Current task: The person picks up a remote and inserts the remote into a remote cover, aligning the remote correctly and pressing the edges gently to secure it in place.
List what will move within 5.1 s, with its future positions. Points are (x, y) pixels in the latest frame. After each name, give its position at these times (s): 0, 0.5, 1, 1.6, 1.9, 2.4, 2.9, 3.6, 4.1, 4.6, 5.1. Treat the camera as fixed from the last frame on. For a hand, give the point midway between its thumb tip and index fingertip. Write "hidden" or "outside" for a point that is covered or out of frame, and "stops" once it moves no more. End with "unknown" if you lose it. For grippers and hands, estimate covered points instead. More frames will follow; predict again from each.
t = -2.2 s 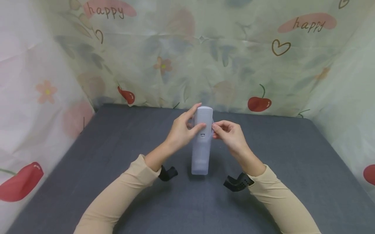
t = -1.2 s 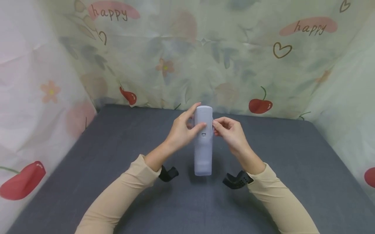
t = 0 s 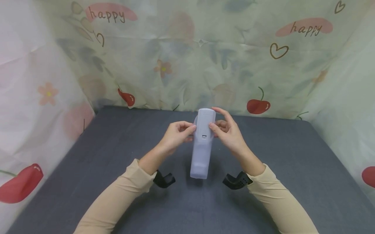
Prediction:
white remote control in translucent silicone cover: (203, 143) (203, 143) (202, 145) (202, 139) (201, 130) (201, 125) (207, 127) (204, 130) (202, 130) stops
right hand: (211, 116) (210, 115) (208, 117) (209, 121) (205, 131) (212, 127) (215, 121) (212, 124) (207, 126) stops

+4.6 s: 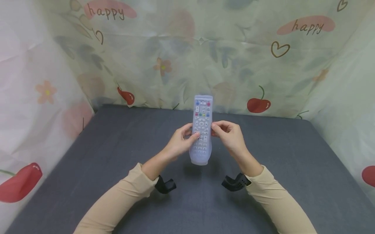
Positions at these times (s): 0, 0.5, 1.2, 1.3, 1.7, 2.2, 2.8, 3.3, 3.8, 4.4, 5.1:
white remote control in translucent silicone cover: (202, 129) (201, 128) (201, 126) (201, 126) (203, 127) (205, 125) (206, 124) (207, 124) (209, 125) (208, 125) (201, 131)
left hand: (199, 128) (198, 128) (198, 125) (197, 125) (200, 125) (201, 125) (197, 129) (197, 129) (197, 131) (197, 133) (200, 119)
right hand: (210, 125) (210, 126) (209, 126) (209, 126) (210, 124) (210, 118) (211, 117) (208, 124) (210, 123) (210, 124) (207, 127)

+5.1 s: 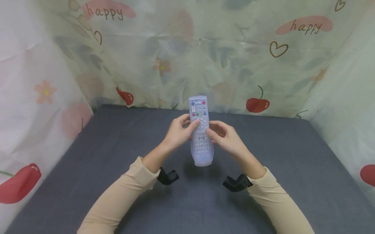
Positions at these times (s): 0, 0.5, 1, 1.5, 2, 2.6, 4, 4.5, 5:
white remote control in translucent silicone cover: (200, 131) (202, 134) (201, 135) (198, 134) (200, 136) (204, 140) (204, 141) (206, 143) (207, 144)
left hand: (199, 119) (201, 123) (200, 124) (198, 123) (200, 124) (197, 123) (197, 126) (196, 128) (196, 129)

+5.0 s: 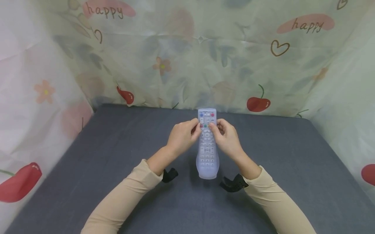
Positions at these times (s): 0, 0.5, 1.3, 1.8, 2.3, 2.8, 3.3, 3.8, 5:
white remote control in translucent silicone cover: (207, 143) (207, 141) (203, 137) (205, 139) (201, 138) (200, 137) (201, 134) (207, 126) (205, 131)
left hand: (196, 129) (197, 129) (201, 125) (202, 127) (199, 126) (199, 122) (200, 122) (194, 122) (197, 122)

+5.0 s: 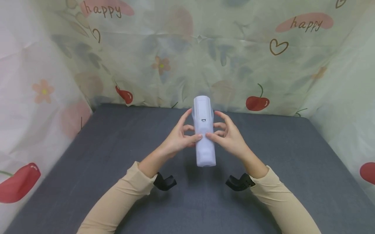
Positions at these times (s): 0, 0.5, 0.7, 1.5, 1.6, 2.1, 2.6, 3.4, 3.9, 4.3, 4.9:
white remote control in translucent silicone cover: (204, 131) (204, 133) (204, 134) (200, 139) (200, 139) (202, 142) (202, 141) (201, 143) (201, 147) (202, 147) (205, 149)
left hand: (196, 122) (198, 122) (199, 122) (196, 120) (197, 119) (198, 120) (198, 116) (200, 118) (202, 121) (204, 122) (208, 124)
right hand: (210, 123) (206, 128) (206, 128) (203, 133) (204, 133) (204, 133) (205, 130) (209, 131) (210, 125) (212, 123) (217, 117)

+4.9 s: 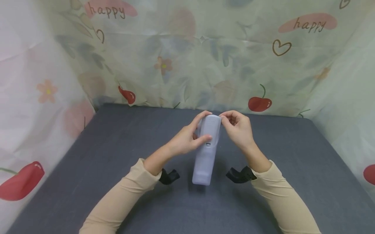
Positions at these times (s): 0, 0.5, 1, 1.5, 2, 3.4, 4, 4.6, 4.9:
white remote control in translucent silicone cover: (207, 150) (207, 148) (206, 148) (207, 146) (202, 143) (208, 142) (207, 145) (206, 148) (206, 148)
left hand: (210, 124) (211, 126) (211, 127) (212, 125) (207, 124) (203, 123) (197, 122) (197, 129) (198, 128)
right hand: (219, 117) (220, 117) (220, 120) (218, 120) (210, 118) (205, 123) (203, 126) (199, 129) (200, 128)

